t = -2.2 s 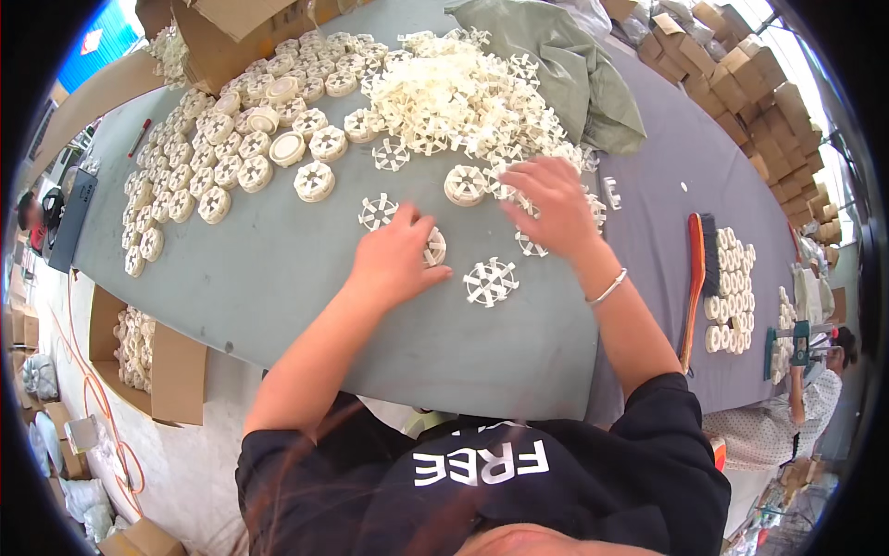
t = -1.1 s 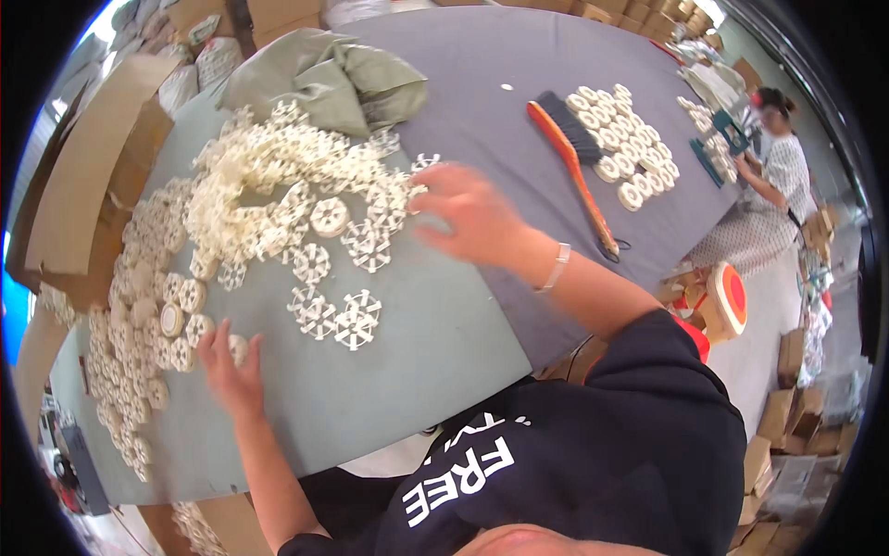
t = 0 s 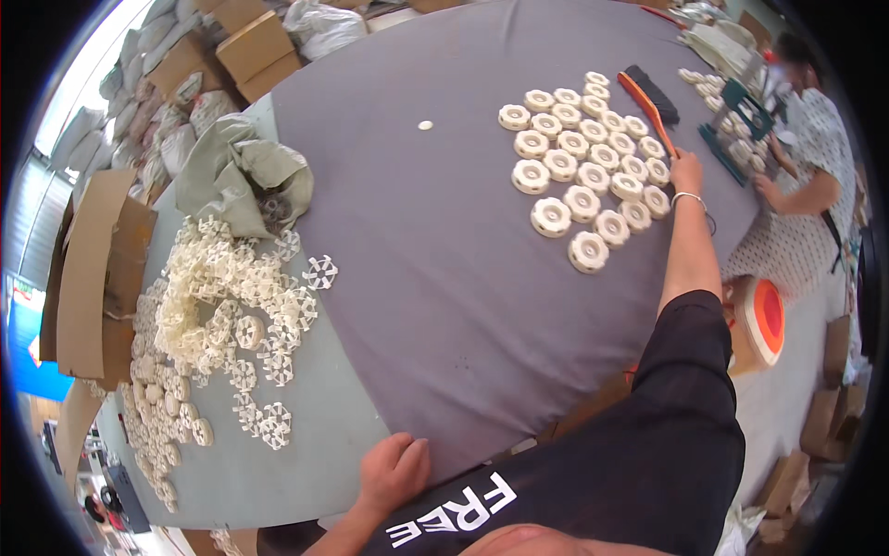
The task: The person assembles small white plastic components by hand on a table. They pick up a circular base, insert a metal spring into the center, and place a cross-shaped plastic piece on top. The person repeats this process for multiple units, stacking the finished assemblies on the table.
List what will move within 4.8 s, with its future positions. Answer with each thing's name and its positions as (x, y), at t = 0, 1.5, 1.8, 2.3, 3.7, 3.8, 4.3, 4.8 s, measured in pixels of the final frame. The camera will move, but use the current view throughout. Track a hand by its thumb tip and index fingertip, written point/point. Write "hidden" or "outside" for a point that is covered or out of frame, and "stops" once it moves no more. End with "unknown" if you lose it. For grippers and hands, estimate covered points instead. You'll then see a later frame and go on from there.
brush with orange handle: (653, 111) (615, 181) (596, 200) stops
white circular base: hidden hidden hidden (340, 428) (320, 443) stops
left hand: (421, 450)/(424, 444) outside unknown
right hand: (672, 154)/(674, 147) (643, 252)/(651, 232) (528, 325)/(552, 284) (344, 446)/(330, 403) (309, 432)/(295, 430) (300, 440)/(284, 432) (295, 441)/(280, 441) (303, 383)/(292, 373)

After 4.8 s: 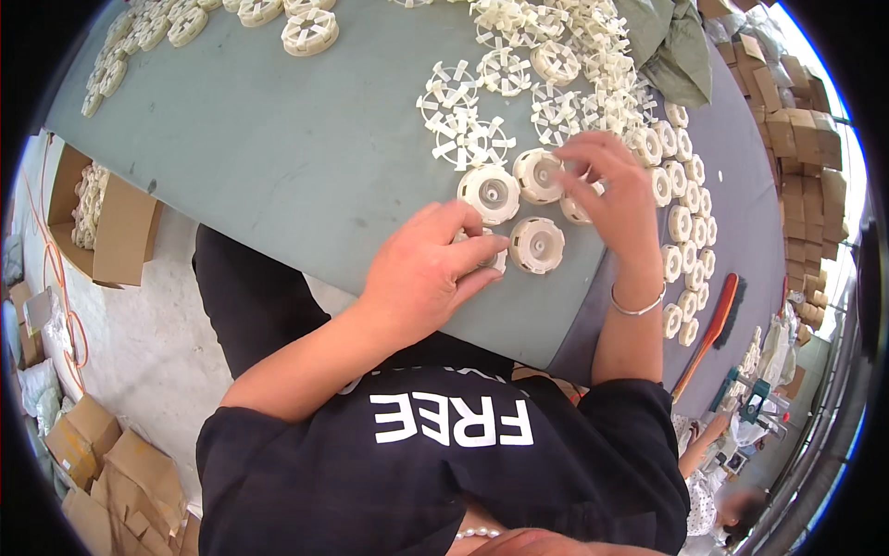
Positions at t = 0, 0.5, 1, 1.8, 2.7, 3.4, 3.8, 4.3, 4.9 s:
white circular base: (481, 252) (477, 256) (467, 280) (468, 284) (243, 63) stops
white circular base: (489, 193) (489, 193) (489, 193) (489, 193) (468, 217) (464, 224) (463, 225) (469, 243) (431, 185)
white spoked plastic cap: hidden (603, 111) (587, 283) (468, 282) (242, 60) stops
white spoked plastic cap: hidden hidden hidden hidden (524, 189) (516, 212) (460, 225) (469, 241) (436, 183)
white spoked plastic cap: hidden hidden hidden hidden (421, 160) (421, 160) (421, 160) (396, 168) (543, 160)
left hand: (490, 276)/(499, 244) (480, 288)/(494, 232) (456, 317)/(476, 248) (460, 315)/(469, 241) (473, 248)/(472, 180) (456, 258)/(464, 198) (445, 240)/(451, 181) (407, 258)/(425, 222) (442, 228)/(416, 163)
right hand: (560, 171)/(565, 151) (611, 121)/(612, 109) (594, 288)/(614, 257) (489, 306)/(477, 257) (533, 219)/(534, 160) (522, 246)/(519, 187) (500, 251)/(471, 202) (474, 186)/(434, 160) (563, 179)/(568, 151)

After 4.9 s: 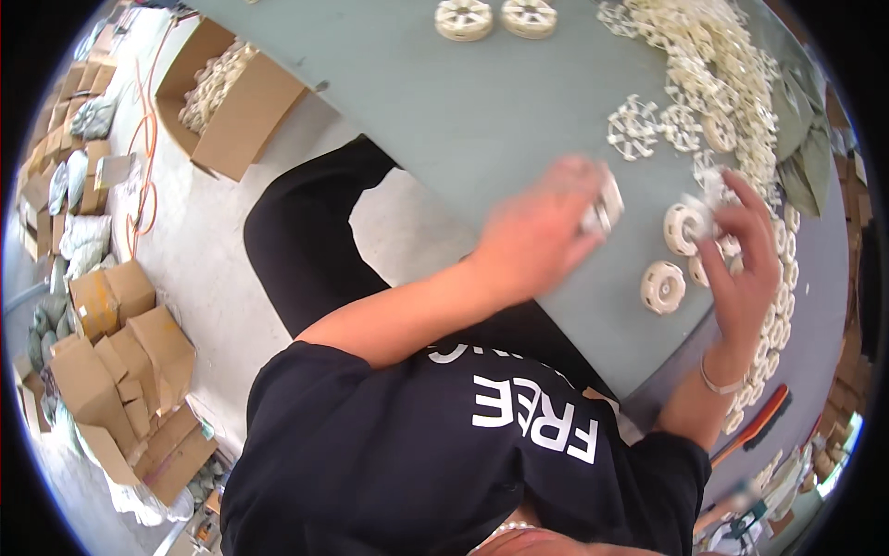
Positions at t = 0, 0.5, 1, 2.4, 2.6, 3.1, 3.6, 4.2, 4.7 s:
white circular base: (600, 199) (500, 49) stops
white circular base: (663, 286) (663, 286) hidden (612, 271) stops
white spoked plastic cap: (606, 199) (501, 45) stops
white spoked plastic cap: (699, 218) (534, 279) (562, 276) (666, 299) (674, 298) (666, 300) stops
left hand: (597, 239)/(601, 175) (372, 156)/(361, 147) (399, 202)/(401, 199) (587, 308)/(620, 256) (610, 223)/(627, 163) (826, 244)/(825, 237) unknown
right hand: (704, 240)/(716, 219) (540, 311)/(549, 291) (552, 314)/(580, 297) (647, 318)/(681, 293) (659, 322)/(688, 292) (788, 230)/(788, 218) (780, 102)/(783, 97) (765, 91)/(773, 84) (762, 147)/(763, 142)

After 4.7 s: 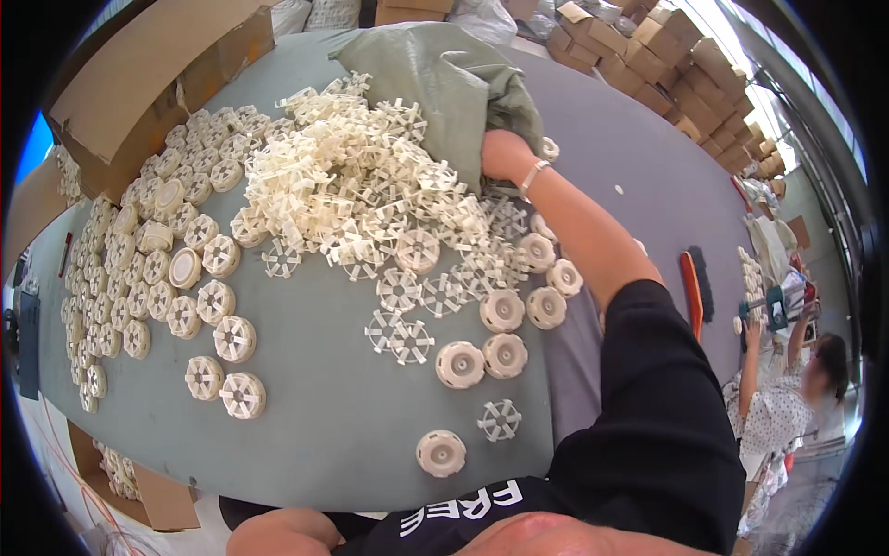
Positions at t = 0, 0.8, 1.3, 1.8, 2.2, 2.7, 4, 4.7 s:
tangled bunch of metal springs: hidden (549, 370) (566, 354) (486, 476) (487, 484) (422, 490) (500, 425) (483, 437)
right hand: (479, 161)/(477, 154) (544, 384)/(544, 347) (596, 350)/(589, 329) (504, 473)/(490, 467) (506, 489)/(502, 487) (469, 443)/(453, 430) (507, 434)/(493, 409) (502, 443)/(497, 425)

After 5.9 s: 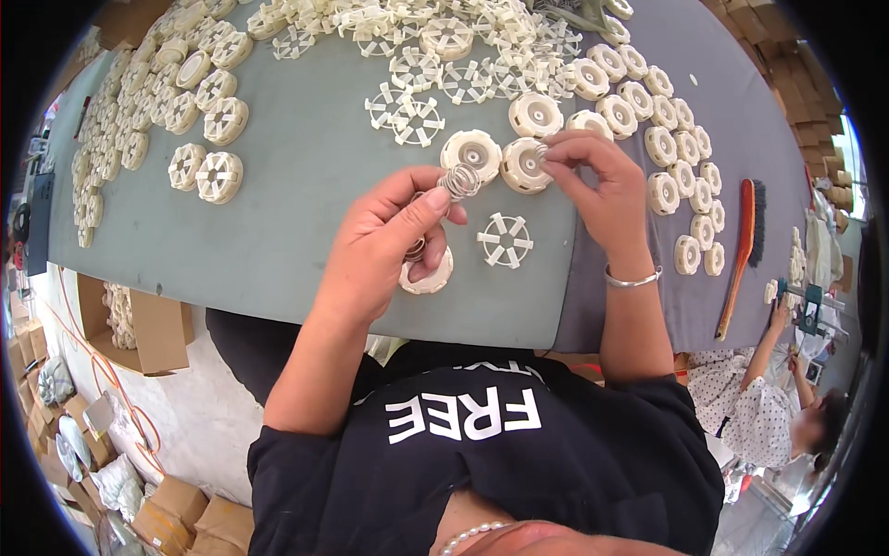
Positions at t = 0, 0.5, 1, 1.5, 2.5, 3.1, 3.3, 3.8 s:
white circular base: (589, 128) (589, 128) (589, 128) (589, 128) (589, 128) (588, 131) (562, 164) (558, 189)
tangled bunch of metal springs: (456, 185) (459, 210) (488, 233) (436, 252) (433, 229) (487, 262) (481, 266) (411, 279)
left hand: (438, 191)/(461, 190) (457, 218)/(464, 197) (494, 245)/(475, 235) (490, 226)/(494, 196) (419, 232)/(437, 212) (482, 267)/(496, 244) (482, 281)/(490, 248) (460, 271)/(456, 248)
right hand: (550, 168)/(554, 158) (542, 178)/(544, 160) (511, 249)/(505, 213) (524, 235)/(519, 206) (601, 216)/(603, 186) (589, 164)/(595, 142) (568, 193)/(572, 170) (570, 201)/(569, 176)

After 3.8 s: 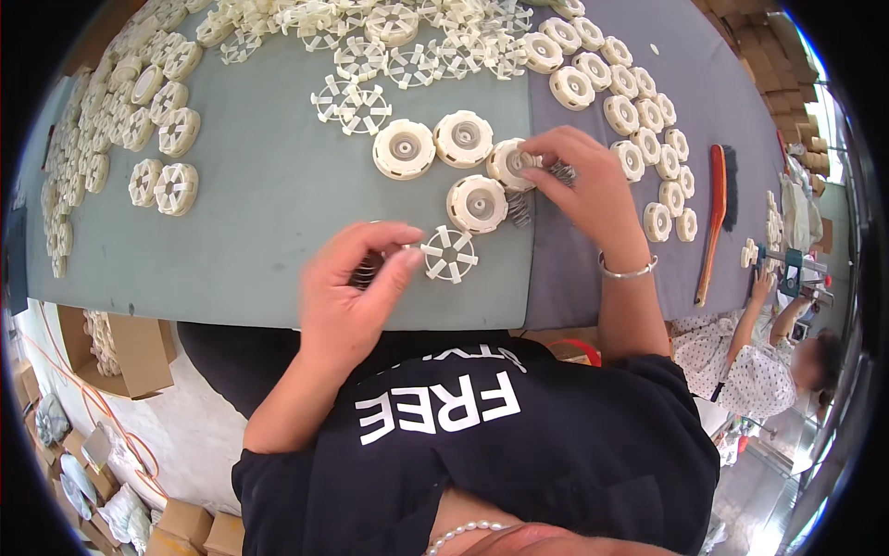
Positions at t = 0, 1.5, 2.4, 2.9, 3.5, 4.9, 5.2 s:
white circular base: hidden (362, 265) (193, 197) stops
white circular base: (403, 149) (403, 149) (403, 149) (334, 237) (339, 242) (336, 240) (251, 204)
white spoked plastic cap: (449, 253) (370, 261) (192, 195) stops
white spoked plastic cap: hidden hidden (371, 109) (401, 161) (414, 176) (339, 238) (254, 200)
left hand: (417, 257)/(411, 234) (389, 283)/(364, 225) (320, 202)/(269, 159) (365, 264)/(334, 198) (351, 272)/(325, 212) (338, 262)/(307, 208) (269, 233)/(218, 196)
right hand: (527, 176)/(524, 151) (427, 271)/(378, 237) (381, 128)/(358, 99) (389, 117)/(368, 115) (394, 193)/(394, 173) (361, 264)/(326, 213) (403, 64)/(393, 19)

